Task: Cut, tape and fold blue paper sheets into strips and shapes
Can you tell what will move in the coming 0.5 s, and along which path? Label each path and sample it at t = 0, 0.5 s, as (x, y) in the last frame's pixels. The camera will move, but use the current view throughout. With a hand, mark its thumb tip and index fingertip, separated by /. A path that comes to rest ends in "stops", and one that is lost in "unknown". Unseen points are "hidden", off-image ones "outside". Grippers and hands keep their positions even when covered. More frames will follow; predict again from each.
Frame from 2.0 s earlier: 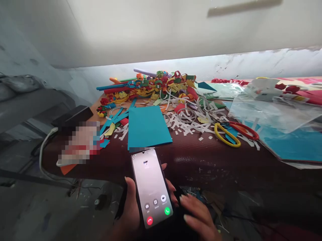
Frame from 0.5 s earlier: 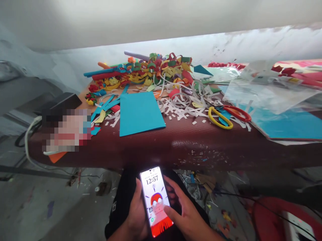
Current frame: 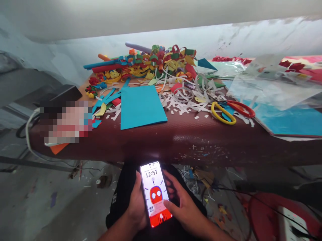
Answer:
right hand: (162, 203)/(161, 172) (169, 191)/(164, 170)

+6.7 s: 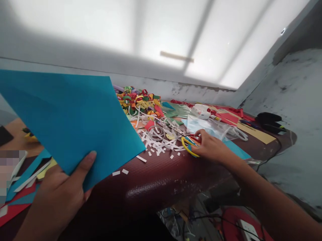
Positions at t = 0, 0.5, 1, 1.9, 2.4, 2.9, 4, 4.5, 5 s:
red and yellow scissors: (190, 143) (201, 134) (193, 149) (171, 187) (174, 183) (197, 147) (187, 148) stops
blue paper sheet: (80, 124) (83, 121) (72, 121) (85, 116) (99, 121) (111, 128) (131, 165) stops
left hand: (94, 164)/(92, 162) (93, 150)/(92, 175) (95, 152)/(77, 159) (100, 152)/(94, 148) (104, 157)/(102, 152) (105, 155)/(97, 174) (118, 199)/(121, 190) (117, 197)/(123, 191) (110, 193)/(122, 192)
right hand: (192, 146)/(193, 137) (193, 138)/(198, 139) unknown

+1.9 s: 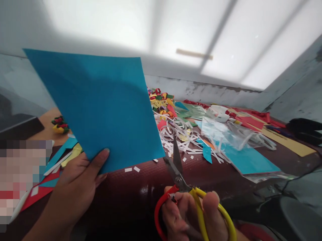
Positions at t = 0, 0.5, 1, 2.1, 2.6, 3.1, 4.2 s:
red and yellow scissors: (185, 191) (189, 187) (217, 151) (204, 151) stops
blue paper sheet: (103, 110) (115, 116) (126, 124) (143, 162) (143, 162) (144, 161) (171, 162)
left hand: (116, 146)/(109, 142) (119, 152)/(116, 146) (120, 150)/(112, 167) (130, 194)/(133, 185) (129, 191)/(134, 186) (122, 187)/(134, 188) (152, 186)/(128, 136)
right hand: (215, 190)/(177, 220) (217, 186)/(180, 213) (216, 156)/(201, 164) (163, 207)/(153, 192) (165, 208)/(153, 190) (165, 205)/(154, 190) (160, 167)/(162, 151)

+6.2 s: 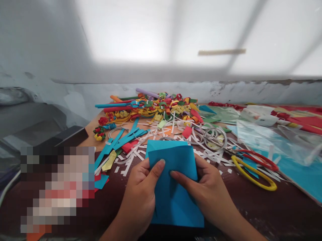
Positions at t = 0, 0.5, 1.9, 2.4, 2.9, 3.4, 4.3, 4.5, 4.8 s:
red and yellow scissors: (245, 163) (245, 163) (250, 160) (245, 162) (242, 169) (206, 218) (211, 197) (207, 193) (207, 185)
blue paper sheet: (174, 182) (177, 186) (151, 148) (146, 150) (135, 142) (126, 141) (136, 146) (145, 154) (148, 160)
left hand: (168, 157)/(171, 154) (167, 156)/(167, 153) (158, 156)/(151, 158) (157, 153)/(147, 153) (148, 154)/(136, 159) (143, 149)/(121, 169) (147, 157)/(139, 152) (155, 164)/(148, 158) (157, 167)/(143, 149)
right hand: (169, 177)/(174, 164) (187, 158)/(180, 163) (249, 161)/(245, 154) (240, 159)/(245, 155) (228, 175)/(232, 170) outside (234, 186)/(209, 236) (229, 179)/(206, 228) (226, 169)/(204, 218)

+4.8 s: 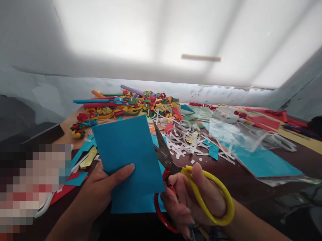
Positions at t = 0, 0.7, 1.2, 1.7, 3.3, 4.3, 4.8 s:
red and yellow scissors: (178, 171) (181, 164) (188, 148) (203, 148) (201, 143) stops
blue paper sheet: (129, 155) (132, 157) (135, 168) (134, 157) (151, 165) (180, 161) (157, 133)
thin white tape roll: (150, 134) (150, 134) (150, 134) (150, 134) (150, 134) (170, 130) (171, 119)
left hand: (137, 160)/(125, 146) (138, 162)/(124, 148) (141, 166)/(127, 153) (142, 160)/(127, 148) (149, 177)/(144, 185) (151, 152)/(163, 147) (149, 137)/(142, 135)
right hand: (191, 156)/(173, 197) (191, 150)/(176, 189) (200, 134)/(182, 169) (199, 147)/(204, 146) (150, 127)/(159, 132) (157, 128)/(152, 132) unknown

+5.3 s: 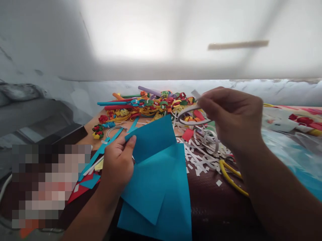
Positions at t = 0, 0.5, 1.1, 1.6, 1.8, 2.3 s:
blue paper sheet: (150, 161) (154, 175) (153, 176) (154, 174) stops
thin white tape roll: (194, 115) (167, 145) (164, 146) stops
left hand: (143, 135)/(140, 137) (151, 140)/(155, 139) (152, 142)/(157, 140) stops
right hand: (190, 105)/(193, 106) (152, 138)/(155, 143) stops

